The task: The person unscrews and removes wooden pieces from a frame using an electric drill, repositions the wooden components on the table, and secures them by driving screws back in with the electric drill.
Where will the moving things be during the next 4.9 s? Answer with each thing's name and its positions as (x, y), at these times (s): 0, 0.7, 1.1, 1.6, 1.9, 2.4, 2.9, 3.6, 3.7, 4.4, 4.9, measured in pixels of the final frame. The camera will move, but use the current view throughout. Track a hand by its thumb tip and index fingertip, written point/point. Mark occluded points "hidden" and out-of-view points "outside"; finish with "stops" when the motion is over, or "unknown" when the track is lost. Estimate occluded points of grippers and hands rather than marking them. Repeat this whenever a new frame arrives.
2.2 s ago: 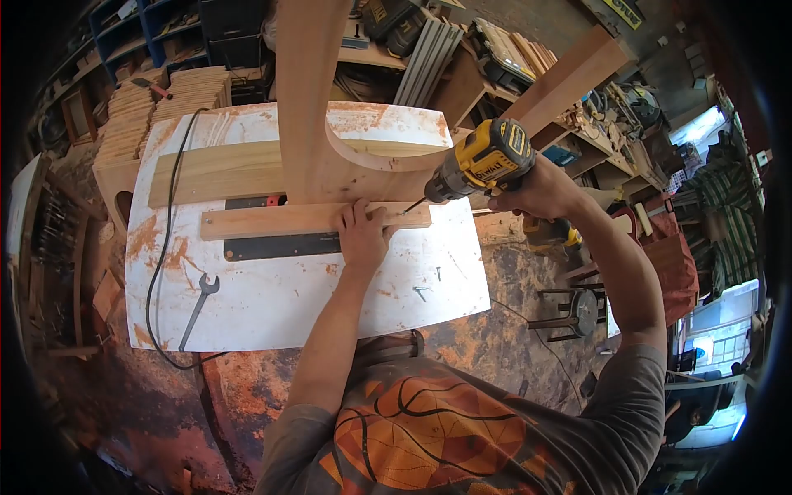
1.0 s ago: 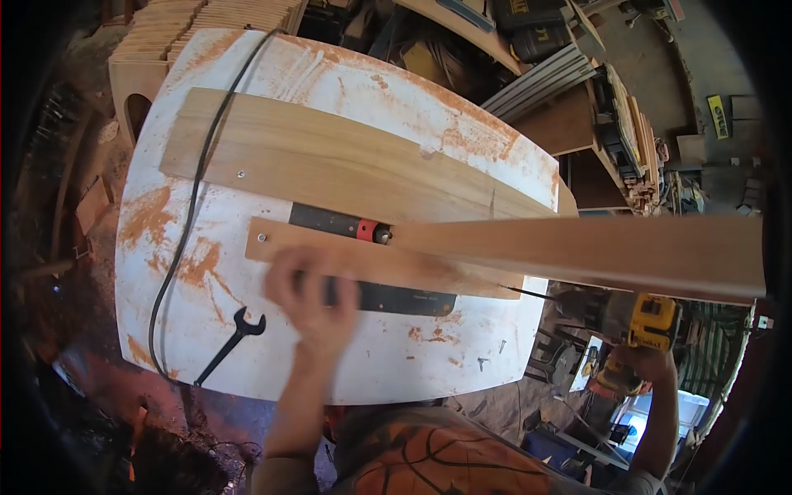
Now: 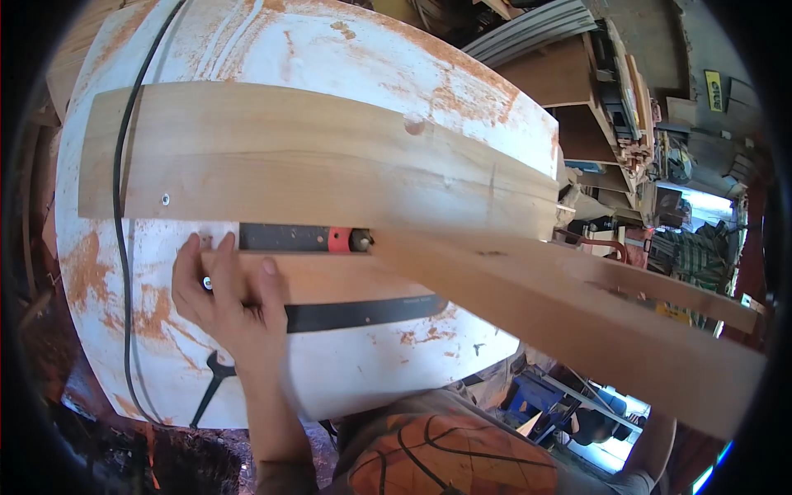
yellow DeWalt cordless drill: (661, 330) (644, 325) (645, 331) (646, 329) (649, 328) (650, 327) (647, 317) stops
left hand: (260, 263)/(226, 236) (367, 318)/(332, 278) (368, 321)/(335, 286) (367, 321)/(333, 282) (366, 320)/(333, 280) (366, 318)/(336, 280) (367, 318)/(336, 282) (368, 318)/(335, 281) (367, 318)/(335, 279) stops
right hand: (623, 355)/(632, 336) (624, 365)/(628, 340) (620, 371)/(627, 347) (620, 372)/(626, 349) (625, 371)/(629, 342) (628, 365)/(631, 344) stops

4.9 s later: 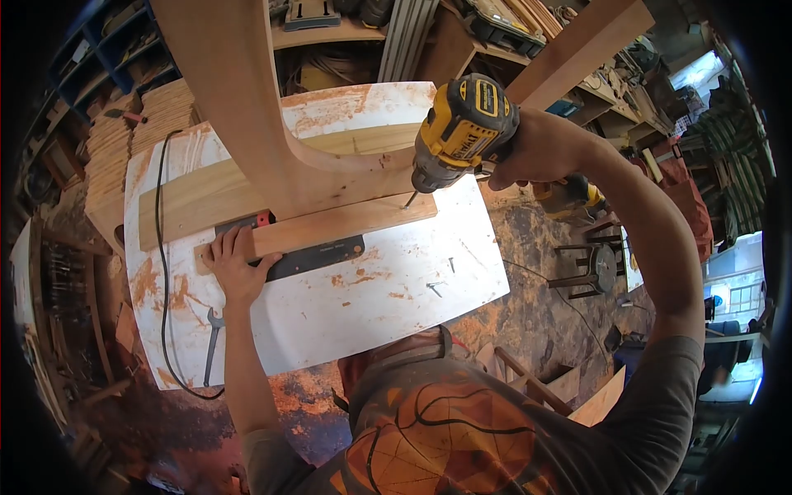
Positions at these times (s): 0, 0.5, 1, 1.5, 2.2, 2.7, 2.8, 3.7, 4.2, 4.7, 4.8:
yellow DeWalt cordless drill: (467, 130) (469, 128) (464, 130) (465, 131) (460, 129) (461, 130) (460, 131) (459, 130) (460, 139) (449, 161) (449, 152)
yellow and black drill battery: (572, 202) (573, 201) (569, 203) (569, 205) (566, 199) (564, 198) (563, 197) (564, 186) (563, 175) hidden hidden
right hand: (501, 187)/(488, 159) (501, 186)/(493, 160) (499, 187)/(487, 159) (499, 187)/(489, 162) (494, 183)/(483, 155) (496, 185)/(483, 155) (496, 184)/(483, 154) (500, 175)/(485, 157) (499, 168)/(474, 153) (486, 167)/(466, 148) (490, 172)/(464, 146)

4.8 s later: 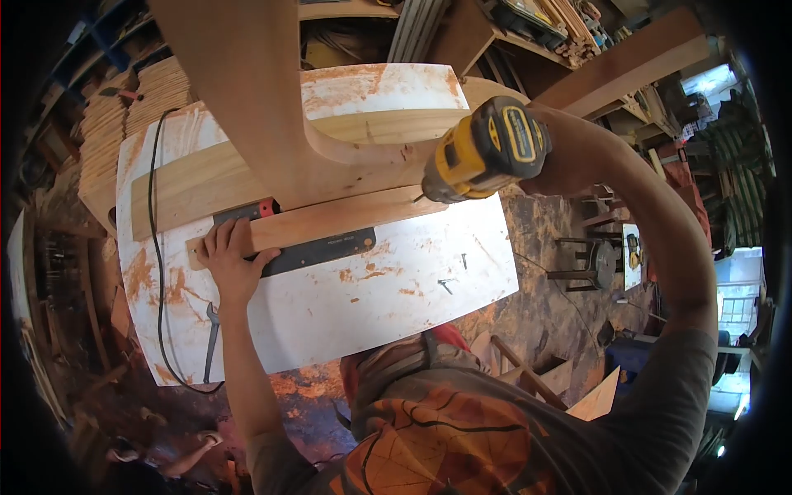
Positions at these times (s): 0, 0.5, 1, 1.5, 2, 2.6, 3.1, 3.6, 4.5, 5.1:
yellow DeWalt cordless drill: (485, 152) (488, 141) (518, 129) (515, 132) (505, 125) (497, 131) (522, 136) (528, 133) (529, 285) (309, 401)
yellow and black drill battery: hidden hidden hidden (591, 190) (591, 188) (594, 191) (594, 188) (621, 189) (474, 398) (282, 463)
left hand: (278, 252)/(242, 222) (418, 263)/(359, 194) (552, 139)/(524, 84) (580, 154)/(546, 103) (564, 137)/(530, 90) unknown
right hand: (528, 180)/(501, 147) (531, 176)/(504, 148) (532, 172)/(505, 144) (540, 185)/(531, 172) (533, 173)/(524, 162) (545, 192)/(526, 172) (543, 187)/(528, 167) (570, 193)/(557, 166) (514, 355)/(480, 325) (279, 441)/(259, 392)

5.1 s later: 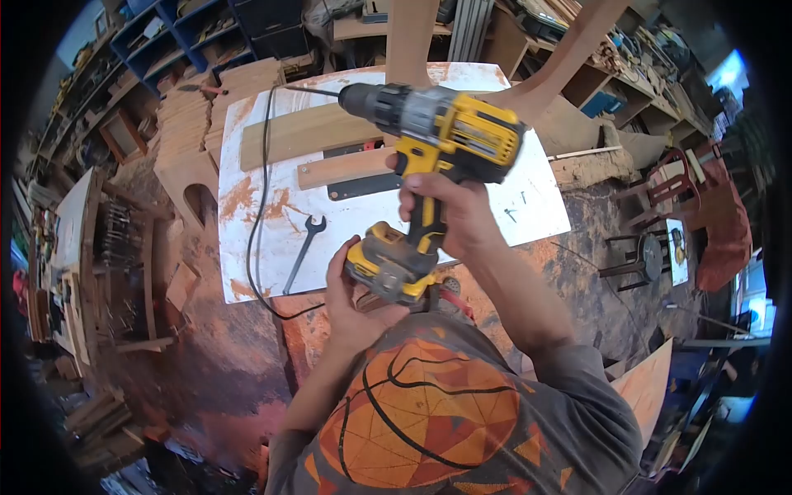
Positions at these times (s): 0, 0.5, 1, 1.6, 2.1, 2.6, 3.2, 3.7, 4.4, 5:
yellow DeWalt cordless drill: (445, 130) (356, 161) (355, 186) (424, 285) (264, 344) (134, 359) (98, 212) (109, 135) (168, 94) (162, 98)
yellow and black drill battery: (384, 275) (341, 305) (364, 324) (398, 417) (287, 453) (169, 442) (86, 278) (86, 189) (135, 85) (141, 39)
left hand: (414, 309)/(356, 246) (359, 318)/(307, 278) (384, 337)/(327, 296) (346, 413)/(364, 391) (255, 451)/(268, 440) (158, 445)/(167, 438) (74, 275)/(83, 278) (82, 181)/(88, 188) (131, 84)/(137, 86) (147, 38)/(144, 34)
right hand: (412, 182)/(400, 157) (318, 218)/(323, 210) (327, 244)/(341, 256) (412, 343)/(384, 322) (276, 390)/(260, 374) (146, 391)/(145, 387) (91, 236)/(90, 237) (100, 155)/(105, 154) (160, 103)/(167, 102) (159, 103)/(166, 104)

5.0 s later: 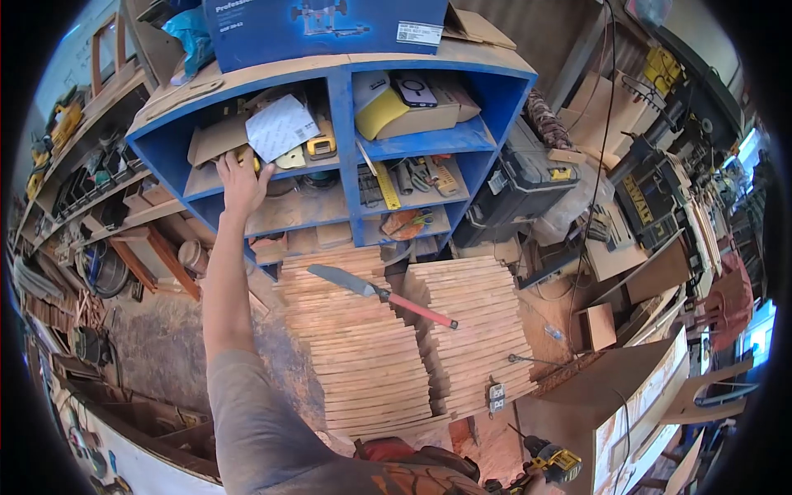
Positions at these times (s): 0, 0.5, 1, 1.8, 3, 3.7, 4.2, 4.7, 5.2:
yellow DeWalt cordless drill: (553, 463) (543, 459) (535, 486) (563, 474) hidden hidden hidden hidden hidden
yellow and black drill battery: (321, 146) (321, 146) (323, 146) (381, 370) hidden hidden hidden hidden hidden
left hand: (267, 168)/(252, 148) (334, 167)/(318, 141) (335, 160)/(317, 141) (374, 375)/(346, 341) unknown
right hand: (533, 464)/(533, 456) (526, 469)/(528, 460) (517, 492)/(519, 483) (537, 492)/(544, 476) unknown

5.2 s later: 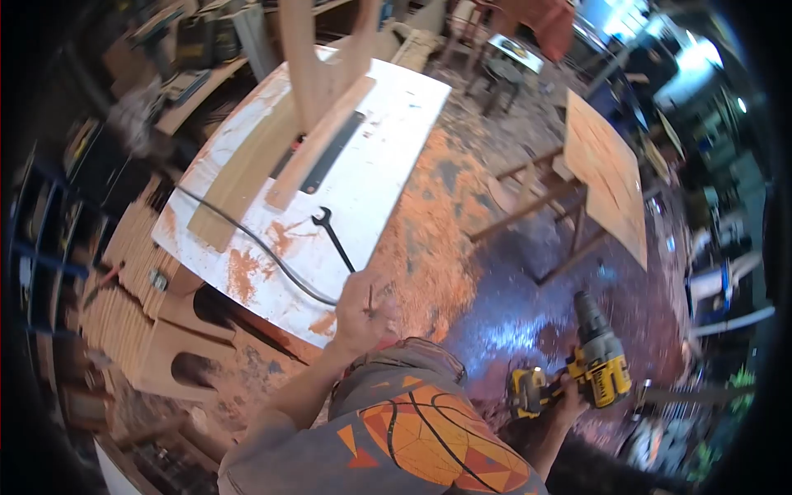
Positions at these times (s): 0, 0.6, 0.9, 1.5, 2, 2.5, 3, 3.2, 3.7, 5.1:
yellow DeWalt cordless drill: (599, 363) (507, 161) (471, 120) (441, 117) (414, 124) (341, 102) (324, 101) (313, 103) (253, 123) hidden
yellow and black drill battery: (525, 394) (497, 214) (469, 164) (435, 165) (412, 167) (356, 141) (340, 134) (328, 130) hidden hidden
left hand: (396, 300)/(382, 272) (290, 207)/(257, 197) (288, 204)/(258, 197) (284, 203)/(259, 192) (284, 207)/(259, 195) (282, 205)/(258, 193) (274, 197)/(266, 191) (273, 197)/(266, 192) (281, 207)/(254, 193) (280, 205)/(261, 203)
right hand: (565, 376)/(578, 355) (499, 195)/(495, 185) (468, 146)/(465, 148) (440, 147)/(433, 143) (417, 161)/(404, 160) (361, 129)/(345, 127) (345, 121)/(323, 124) (335, 123)/(312, 127) (253, 128)/(254, 133) unknown

